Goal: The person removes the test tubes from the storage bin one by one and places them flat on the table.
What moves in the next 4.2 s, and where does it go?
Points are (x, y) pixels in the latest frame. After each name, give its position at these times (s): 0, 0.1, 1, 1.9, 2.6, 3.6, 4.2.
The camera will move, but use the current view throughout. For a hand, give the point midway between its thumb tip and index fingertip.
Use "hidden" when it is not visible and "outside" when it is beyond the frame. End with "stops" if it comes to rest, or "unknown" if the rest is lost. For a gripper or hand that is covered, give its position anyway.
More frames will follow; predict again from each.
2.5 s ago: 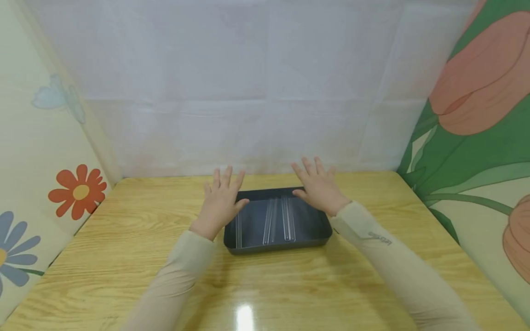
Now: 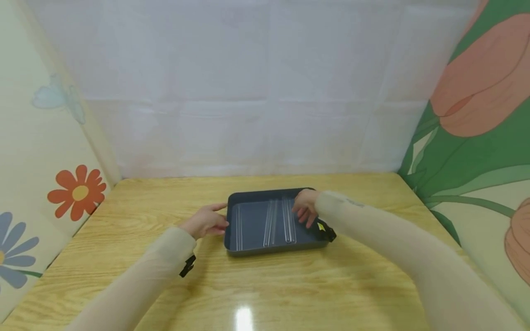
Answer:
clear glass test tube: (291, 221) (291, 221) (295, 221) (303, 210) (316, 208) (337, 206) (346, 209)
right hand: (285, 207) (284, 210) (282, 217) (287, 200) (299, 197) (322, 195) (330, 197)

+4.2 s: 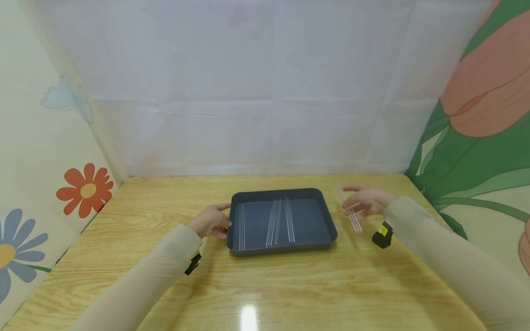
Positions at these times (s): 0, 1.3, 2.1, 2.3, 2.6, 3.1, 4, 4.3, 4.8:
right hand: (334, 198) (337, 203) (335, 205) (334, 206) (334, 207) (334, 208) (337, 205) (339, 201) (341, 194)

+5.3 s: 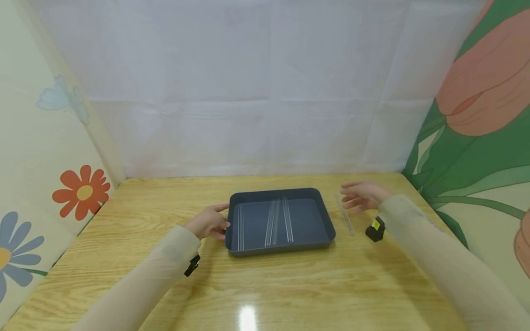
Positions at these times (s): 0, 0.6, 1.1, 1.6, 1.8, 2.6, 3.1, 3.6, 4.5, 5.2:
clear glass test tube: (287, 220) (287, 220) (287, 220) (287, 220) (287, 220) (287, 220) (287, 220) (287, 220) (294, 218) (299, 213)
right hand: (333, 190) (321, 188) (312, 190) (302, 193) (297, 196) (285, 202) (279, 206) (277, 211) (280, 211) (283, 201)

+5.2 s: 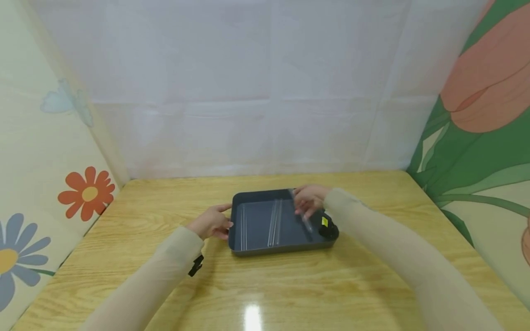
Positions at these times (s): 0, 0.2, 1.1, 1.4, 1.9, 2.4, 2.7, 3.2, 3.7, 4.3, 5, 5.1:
clear glass test tube: (302, 212) (304, 211) (317, 210) (321, 209) (328, 206) (340, 206) (347, 206) (355, 205) (361, 206) (369, 207) stops
right hand: (286, 201) (288, 199) (300, 196) (304, 195) (313, 193) (324, 191) (331, 190) (339, 191) (343, 191) (351, 192) (356, 194) (357, 194)

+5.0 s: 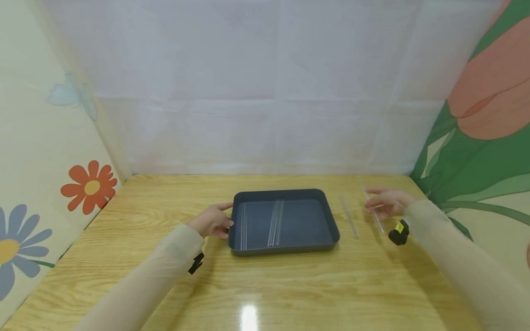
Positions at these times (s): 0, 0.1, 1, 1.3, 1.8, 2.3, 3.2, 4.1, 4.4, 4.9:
right hand: (358, 197) (359, 197) (356, 202) (355, 202) (354, 202) (353, 206) (353, 207) (360, 202) (361, 197) (354, 194)

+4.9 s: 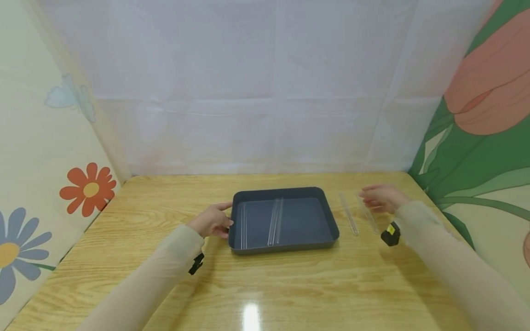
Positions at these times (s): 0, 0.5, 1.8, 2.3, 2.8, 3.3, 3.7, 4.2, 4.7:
right hand: (353, 191) (341, 192) (311, 193) (303, 195) (295, 200) (286, 206) (279, 208) (272, 210) (272, 211)

